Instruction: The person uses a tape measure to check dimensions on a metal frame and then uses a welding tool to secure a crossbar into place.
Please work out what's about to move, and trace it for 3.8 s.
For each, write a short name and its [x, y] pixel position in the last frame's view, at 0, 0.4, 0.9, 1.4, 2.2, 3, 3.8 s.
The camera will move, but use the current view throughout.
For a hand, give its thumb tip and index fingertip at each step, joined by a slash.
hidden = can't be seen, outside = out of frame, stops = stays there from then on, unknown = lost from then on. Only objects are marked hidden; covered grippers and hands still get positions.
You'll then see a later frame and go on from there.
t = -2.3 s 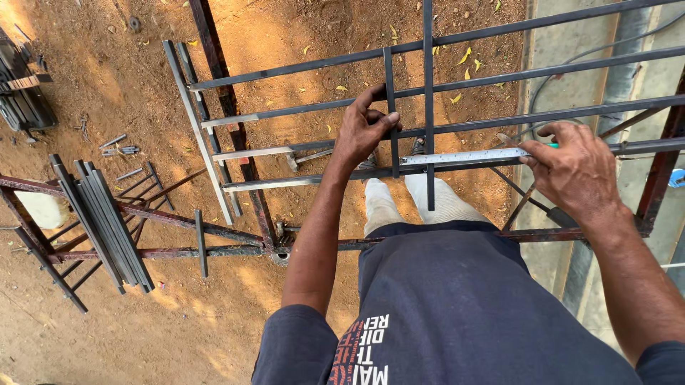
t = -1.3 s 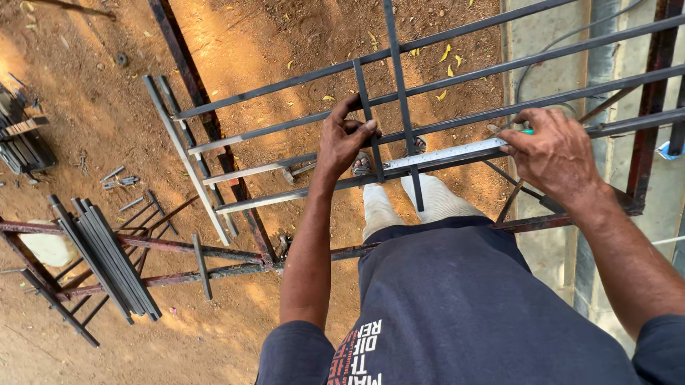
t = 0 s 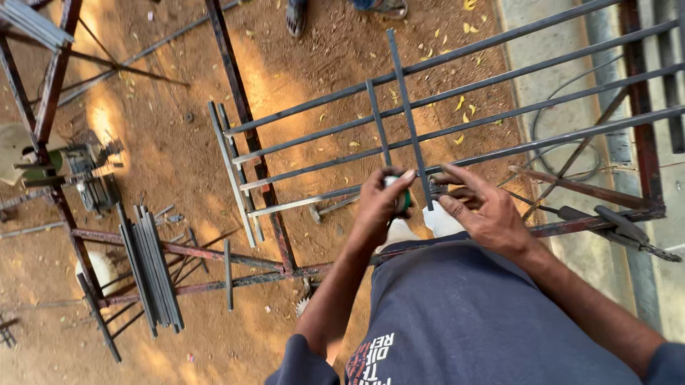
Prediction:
green tape measure: [399, 196] [353, 143] hidden hidden hidden hidden hidden
black welding electrode holder: [625, 228] [625, 228] [628, 239] [646, 229] [443, 89] [424, 103] [418, 105]
left hand: [403, 177]/[399, 171] [373, 145]/[360, 138] [389, 139]/[374, 104] [388, 131]/[376, 115] [384, 122]/[377, 106] [380, 122]/[378, 107] [375, 118]/[375, 105]
right hand: [454, 201]/[453, 170] [547, 238]/[548, 243] [612, 209]/[614, 226] [622, 225]/[656, 210] [411, 133]/[460, 73] [399, 149]/[441, 92] [398, 154]/[435, 95]

